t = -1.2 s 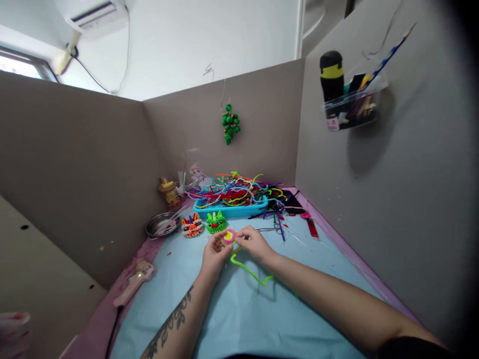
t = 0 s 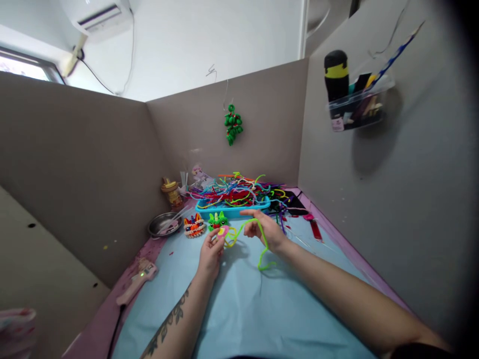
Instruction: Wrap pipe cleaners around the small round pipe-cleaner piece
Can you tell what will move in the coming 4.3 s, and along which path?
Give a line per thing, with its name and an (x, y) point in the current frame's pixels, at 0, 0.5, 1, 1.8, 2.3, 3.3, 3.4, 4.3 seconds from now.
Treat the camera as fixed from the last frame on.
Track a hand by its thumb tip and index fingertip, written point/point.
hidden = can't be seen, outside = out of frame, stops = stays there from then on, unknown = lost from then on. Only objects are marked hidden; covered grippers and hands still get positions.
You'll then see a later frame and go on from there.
pink and yellow round pipe-cleaner piece: (222, 231) (228, 234) (234, 239) stops
lime green pipe cleaner: (258, 224) (281, 234) (279, 254) (279, 257) (276, 258) stops
left hand: (224, 238)/(220, 230) (229, 241)/(224, 229) (235, 245)/(226, 229) (223, 239)/(220, 236) (233, 244)/(234, 248) (231, 243)/(232, 245) (232, 244)/(230, 242) (234, 247)/(232, 237)
right hand: (253, 215)/(240, 218) (237, 241)/(236, 237) (239, 239)/(237, 241) (241, 238)/(239, 238) (238, 241)/(238, 239) (241, 236)/(236, 237) (242, 235)/(237, 236) (240, 239)/(236, 240)

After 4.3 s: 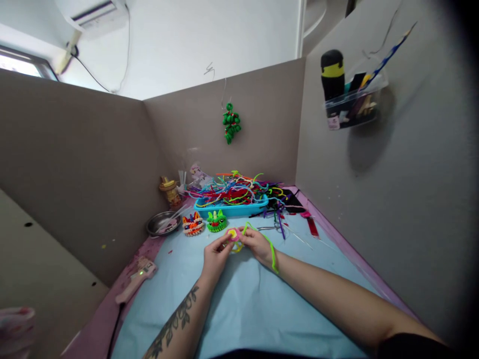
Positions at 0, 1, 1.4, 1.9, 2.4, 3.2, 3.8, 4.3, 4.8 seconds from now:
pink and yellow round pipe-cleaner piece: (234, 234) (212, 227) (201, 226) (206, 226) (224, 230) (233, 237) (231, 235) (232, 237) (228, 232)
lime green pipe cleaner: (272, 252) (281, 241) (236, 234) (238, 225) (236, 205) (238, 227) (237, 230) (227, 229) (236, 233)
left hand: (233, 244)/(231, 235) (215, 232)/(209, 225) (205, 230)/(197, 226) (209, 231)/(202, 226) (227, 240)/(222, 231) (234, 249)/(231, 239) (231, 245)/(228, 236) (235, 247)/(235, 241) (231, 243)/(228, 236)
right hand: (238, 236)/(235, 237) (242, 232)/(241, 235) (253, 218)/(250, 230) (241, 245)/(246, 246) (245, 224)/(246, 226) (244, 227)/(247, 231) (239, 235)/(244, 240) (240, 247)/(236, 239) (237, 253)/(239, 239)

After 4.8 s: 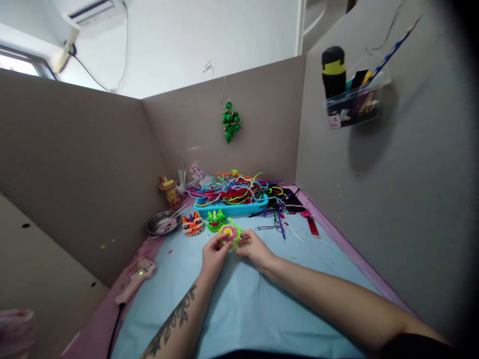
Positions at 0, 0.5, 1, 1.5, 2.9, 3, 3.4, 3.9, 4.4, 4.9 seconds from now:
pink and yellow round pipe-cleaner piece: (228, 232) (219, 228) (224, 230) (222, 229) (228, 231) (229, 232) (230, 233) (232, 234) (225, 232) (228, 232)
lime green pipe cleaner: (237, 233) (222, 257) (223, 250) (218, 277) (256, 286) (259, 281) (263, 276) (282, 264) (275, 274) (275, 254)
left hand: (231, 243)/(229, 236) (222, 236)/(217, 228) (227, 239)/(222, 231) (225, 236)/(220, 228) (228, 239)/(226, 232) (228, 240)/(226, 232) (231, 242)/(227, 233) (233, 243)/(229, 235) (228, 239)/(223, 232) (229, 239)/(225, 231)
right hand: (237, 253)/(240, 239) (236, 272)/(224, 277) (236, 250)/(227, 242) (224, 307)/(214, 307) (238, 237)/(234, 237) (238, 236)/(234, 237) (237, 233)/(239, 237) (236, 236)/(237, 240) (233, 243)/(228, 242) (235, 235)/(236, 230)

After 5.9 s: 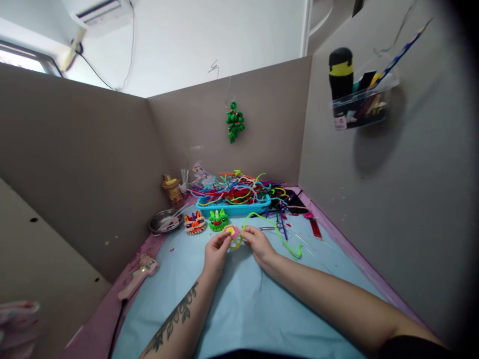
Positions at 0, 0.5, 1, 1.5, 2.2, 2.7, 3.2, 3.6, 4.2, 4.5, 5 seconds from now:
lime green pipe cleaner: (272, 224) (272, 236) (274, 238) (274, 229) (276, 232) (272, 235) (272, 230) (273, 229) stops
right hand: (240, 233)/(245, 238) (238, 235)/(241, 241) (239, 235)/(242, 241) (241, 231)/(243, 240) (240, 231)/(248, 241) (237, 238)/(242, 235) (236, 240)/(245, 235) (240, 231)/(241, 229) (242, 228)/(242, 230) (242, 228)/(244, 233) (245, 225)/(242, 228)

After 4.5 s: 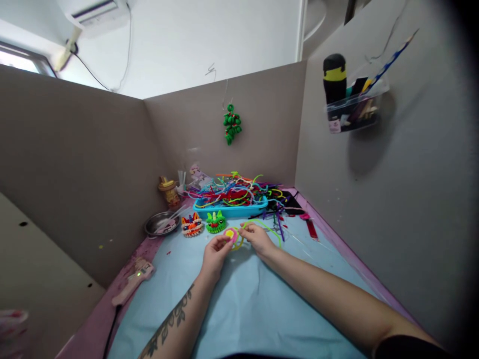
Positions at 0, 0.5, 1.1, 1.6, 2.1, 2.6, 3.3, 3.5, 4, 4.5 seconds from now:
pink and yellow round pipe-cleaner piece: (231, 235) (233, 231) (229, 236) (227, 236) (207, 230) (205, 230) (215, 231) (219, 233) (224, 236) (227, 237)
lime green pipe cleaner: (269, 229) (270, 228) (269, 230) (268, 230) (243, 219) (244, 221) (239, 201) (240, 201) (239, 201) (240, 210)
left hand: (234, 243)/(230, 239) (233, 244)/(225, 230) (235, 244)/(225, 227) (233, 241)/(224, 228) (214, 233)/(204, 226) (211, 233)/(201, 227) (221, 236)/(213, 226) (227, 240)/(217, 226) (232, 243)/(223, 227) (235, 246)/(225, 228)
right hand: (240, 230)/(242, 236) (242, 227)/(240, 230) (238, 232)/(237, 236) (237, 232)/(237, 236) (249, 220)/(248, 225) (267, 266)/(267, 259) (249, 220)/(250, 222) (249, 218)/(250, 221) (249, 219)/(252, 220) (242, 230)/(244, 232)

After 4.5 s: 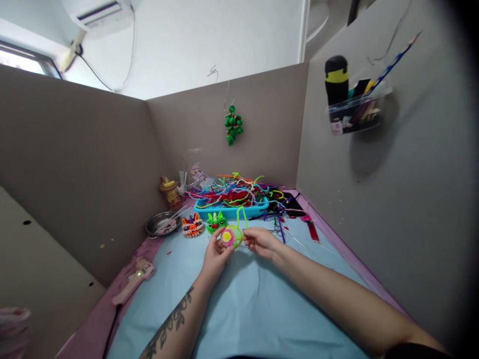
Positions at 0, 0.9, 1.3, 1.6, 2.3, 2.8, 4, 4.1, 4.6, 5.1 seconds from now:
pink and yellow round pipe-cleaner piece: (227, 237) (225, 235) (227, 235) (227, 235) (213, 228) (224, 234) (211, 235) (208, 233) (221, 237) (227, 240)
lime green pipe cleaner: (240, 210) (244, 215) (252, 221) (253, 222) (229, 248) (232, 242) (223, 238) (225, 253) (243, 284) (238, 289)
left hand: (235, 246)/(225, 228) (233, 243)/(224, 229) (235, 244)/(225, 229) (235, 244)/(226, 228) (218, 236)/(211, 226) (230, 241)/(219, 226) (217, 234)/(214, 235) (212, 233)/(210, 233) (225, 237)/(223, 235) (232, 242)/(231, 238)
right hand: (242, 231)/(244, 233) (237, 246)/(238, 240) (234, 255)/(230, 245) (234, 258)/(229, 247) (254, 287)/(248, 279) (231, 239)/(240, 239) (239, 251)/(225, 252) (242, 259)/(229, 266) (239, 236)/(233, 231) (239, 237)/(238, 241)

